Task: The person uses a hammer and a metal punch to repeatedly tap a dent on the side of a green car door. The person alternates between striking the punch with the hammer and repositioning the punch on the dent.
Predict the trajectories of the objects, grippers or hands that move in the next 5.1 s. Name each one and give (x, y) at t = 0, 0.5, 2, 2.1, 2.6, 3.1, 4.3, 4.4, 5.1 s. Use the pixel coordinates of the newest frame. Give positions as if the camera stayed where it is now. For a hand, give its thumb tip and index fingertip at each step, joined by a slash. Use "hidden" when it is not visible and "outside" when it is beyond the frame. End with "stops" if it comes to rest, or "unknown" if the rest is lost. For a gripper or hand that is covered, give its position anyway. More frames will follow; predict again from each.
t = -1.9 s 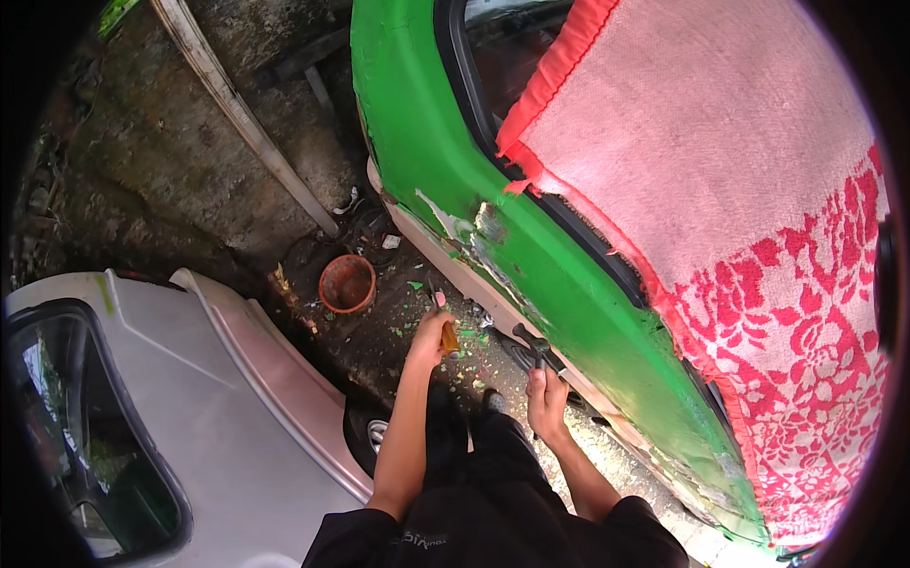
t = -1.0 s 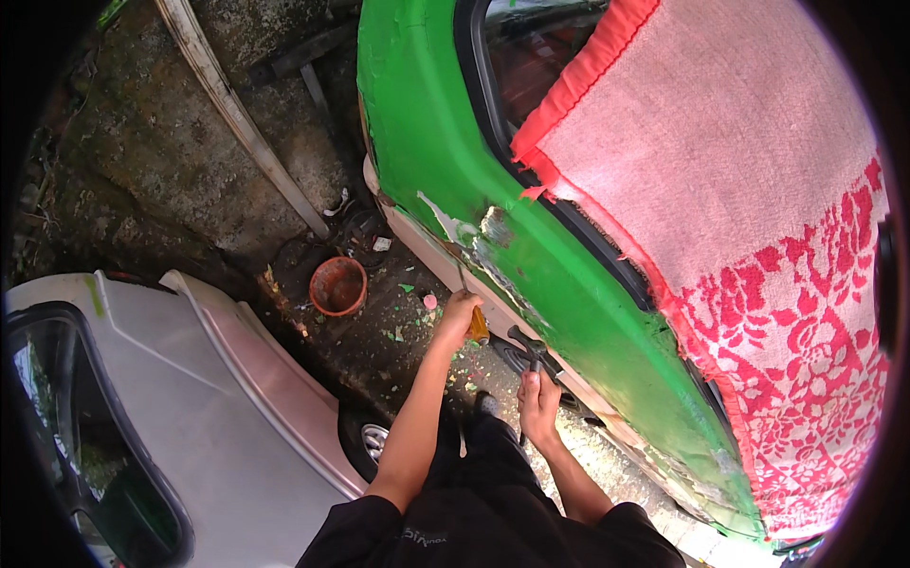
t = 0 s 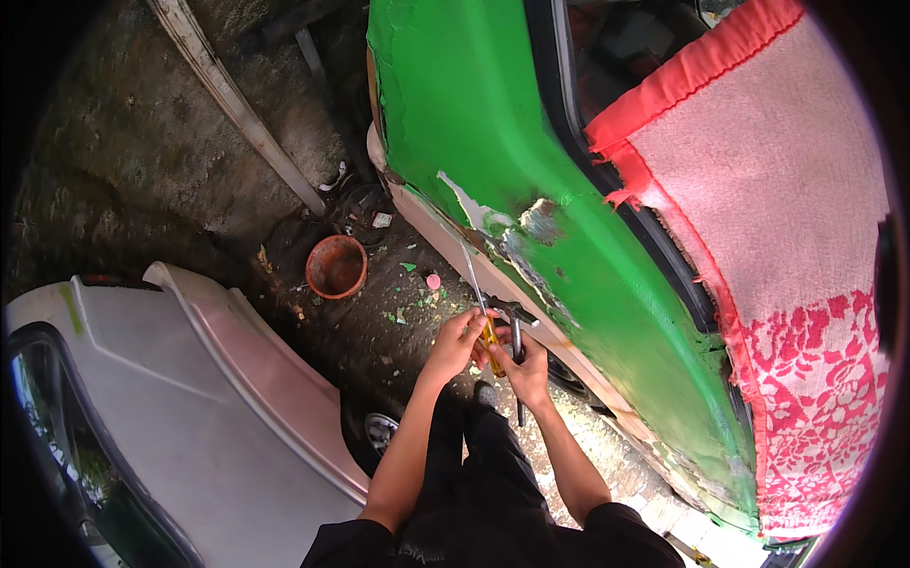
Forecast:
yellow-handled screwdriver punch: (486, 321) (511, 343) (502, 324) (502, 318) (487, 309) (499, 318) (498, 318) (497, 317) (514, 312)
metal hammer: (518, 348) (535, 357) (560, 351) (567, 354) (564, 358) (569, 358) (563, 380) (564, 381) (562, 401)
left hand: (483, 316)/(493, 324) (475, 249)/(477, 260) (501, 300)/(507, 311) (502, 296)/(506, 308) (491, 283)/(489, 294) (505, 293)/(502, 306) (487, 296)/(507, 302) (488, 295)/(508, 301) (510, 285)/(518, 295)
right hand: (492, 347)/(500, 331) (515, 364)/(519, 351) (554, 348)/(541, 346) (559, 350)/(546, 347) (559, 356)/(545, 358) (571, 355)/(553, 350) (565, 385)/(554, 380) (565, 385)/(554, 377) (557, 409)/(555, 383)

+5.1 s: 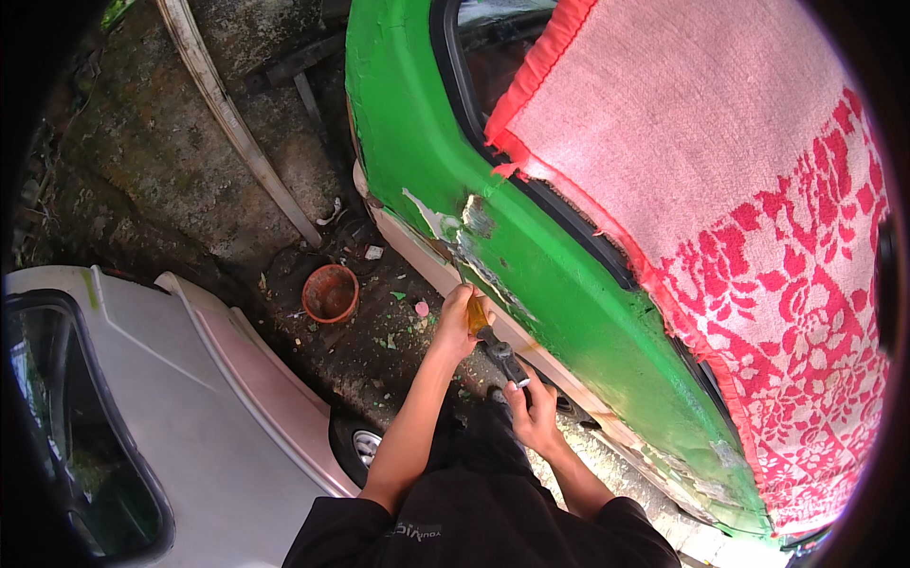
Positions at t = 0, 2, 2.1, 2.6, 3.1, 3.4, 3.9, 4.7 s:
metal hammer: (516, 379) (518, 393) (514, 389) (514, 380) (524, 376) (516, 370) (502, 368) (512, 401)
right hand: (512, 386)/(509, 363) (517, 393)/(514, 375) (515, 390)/(512, 372) (518, 384)/(517, 367) (521, 393)/(520, 375) (521, 391)/(516, 373) (505, 380)/(509, 368) (505, 395)/(508, 383)

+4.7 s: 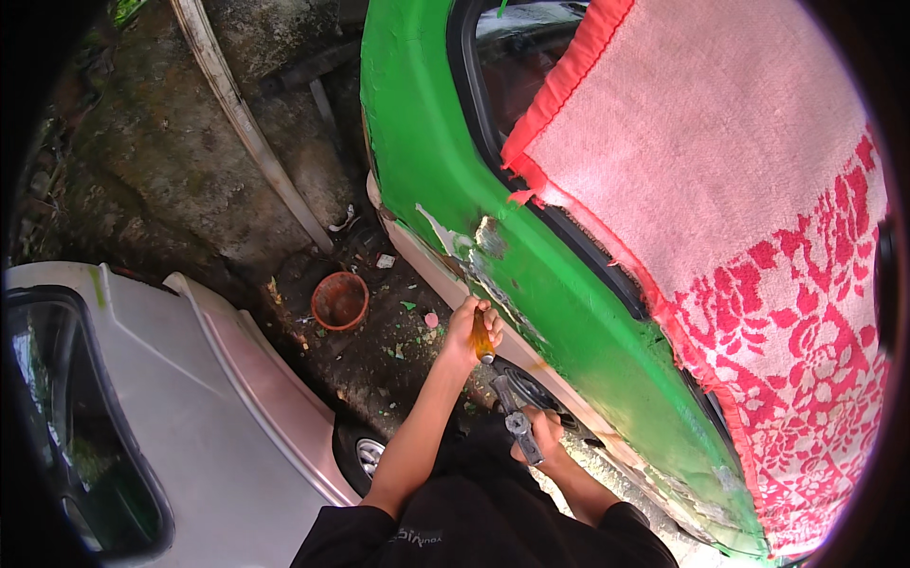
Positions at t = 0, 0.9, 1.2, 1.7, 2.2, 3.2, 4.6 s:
yellow-handled screwdriver punch: (479, 327) (472, 324) (469, 318) (474, 321) (475, 319) (441, 322) (423, 273)
metal hammer: (518, 423) (508, 431) (519, 398) (513, 400) (516, 433) (519, 385) (511, 315)
left hand: (477, 293)/(482, 306) (473, 292)/(475, 303) (469, 288)/(473, 300) (475, 288)/(478, 299) (474, 287)/(476, 297) (449, 304)/(452, 297) (435, 283)/(430, 279)
right hand: (511, 417)/(514, 405) (506, 419)/(511, 409) (522, 411)/(522, 397) (516, 414)/(515, 404) (508, 414)/(514, 407) (517, 398)/(517, 393) (504, 316)/(506, 329)

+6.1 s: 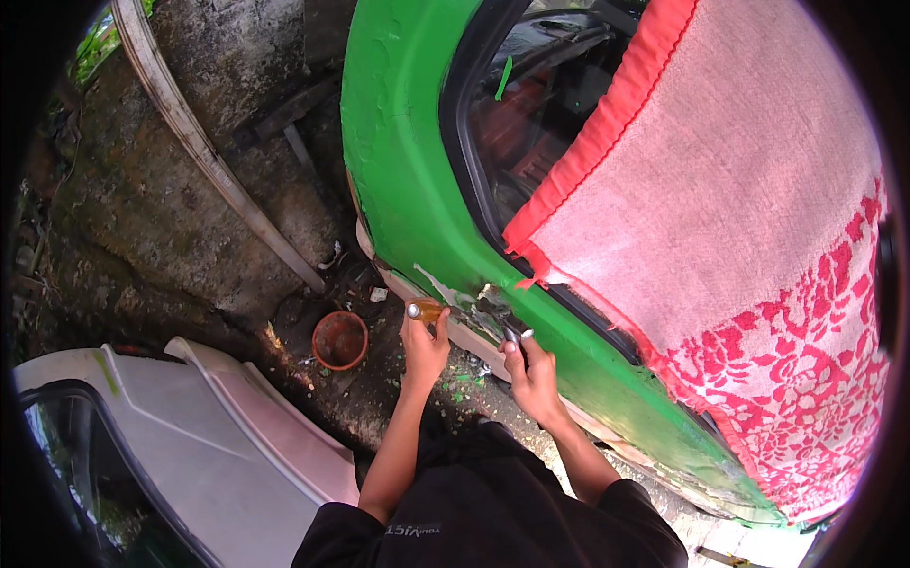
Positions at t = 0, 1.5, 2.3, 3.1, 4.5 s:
yellow-handled screwdriver punch: (432, 312) (434, 304) (436, 308) (440, 342) (470, 359)
metal hammer: (518, 341) (463, 311) (510, 322) (526, 350) (504, 416)
left hand: (444, 313)/(434, 307) (453, 307)/(443, 294) (452, 311)/(444, 303) (454, 339)/(449, 333) (475, 360)/(477, 351)
right hand: (509, 345)/(507, 350) (477, 331)/(454, 285) (517, 336)/(499, 305) (535, 360)/(512, 342) (523, 435)/(520, 432)

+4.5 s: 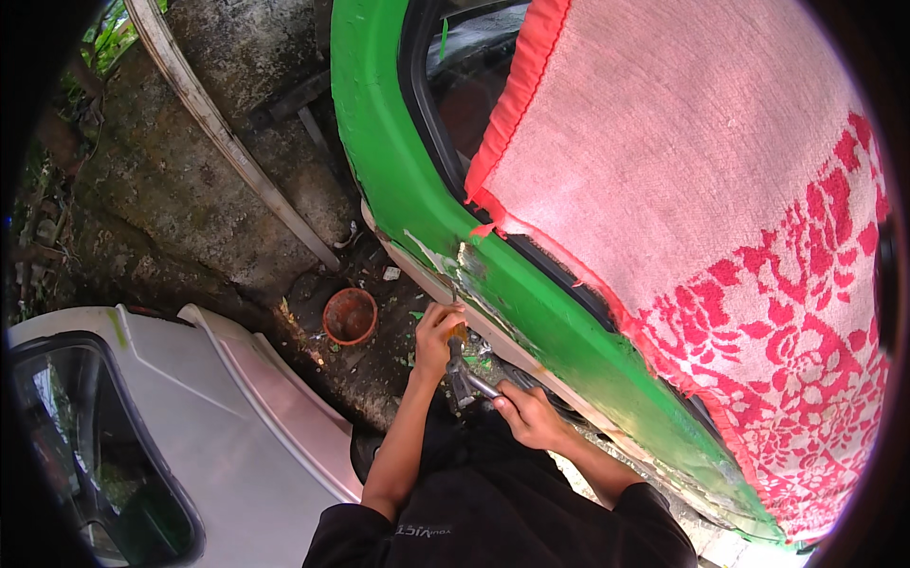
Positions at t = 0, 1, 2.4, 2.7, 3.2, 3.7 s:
yellow-handled screwdriver punch: (455, 328) (455, 335) (431, 285) (436, 288) (427, 284) (428, 288)
metal hammer: (479, 385) (482, 401) (461, 309) (451, 305) (486, 304) (455, 304)
left hand: (461, 329)/(462, 320) (463, 329)/(463, 323) (436, 287)/(438, 277) (449, 290)/(447, 283) (439, 285)/(436, 279) (439, 290)/(434, 283)
right hand: (496, 406)/(495, 403) (497, 413)/(501, 408) (479, 327)/(457, 327) (469, 326)/(454, 331) (495, 318)/(474, 323) (465, 322)/(449, 331)

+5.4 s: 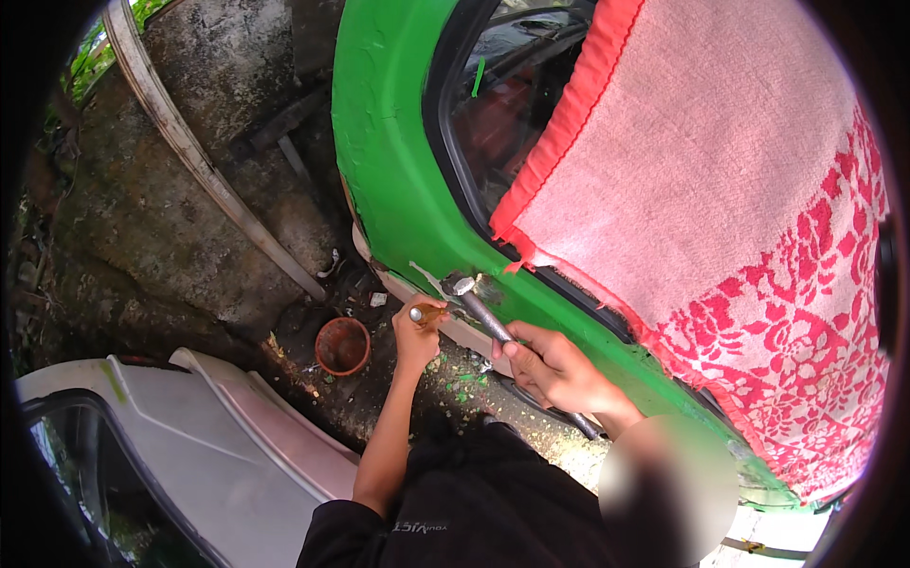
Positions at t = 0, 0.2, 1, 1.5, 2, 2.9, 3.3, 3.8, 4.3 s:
yellow-handled screwdriver punch: (429, 315) (435, 313) (435, 317) (453, 342) (455, 321) (461, 318) (461, 322) (468, 324) (471, 335)
metal hammer: (498, 329) (490, 328) (503, 333) (539, 346) (545, 345) (535, 336) (521, 345) (521, 352) (550, 351)
left hand: (437, 315)/(440, 308) (442, 312)/(443, 306) (445, 318)/(443, 311) (463, 338)/(459, 335) (466, 320)/(465, 317) (473, 320)/(470, 316) (472, 321)/(473, 310) (475, 325)/(478, 319) (478, 333)/(479, 329)
right hand: (507, 345)/(496, 357) (499, 340)/(490, 354) (513, 346)/(504, 364) (544, 355)/(540, 371) (549, 350)/(545, 366) (543, 352)/(537, 368) (532, 361)/(526, 374) (535, 366)/(534, 375) (554, 359)/(554, 376)

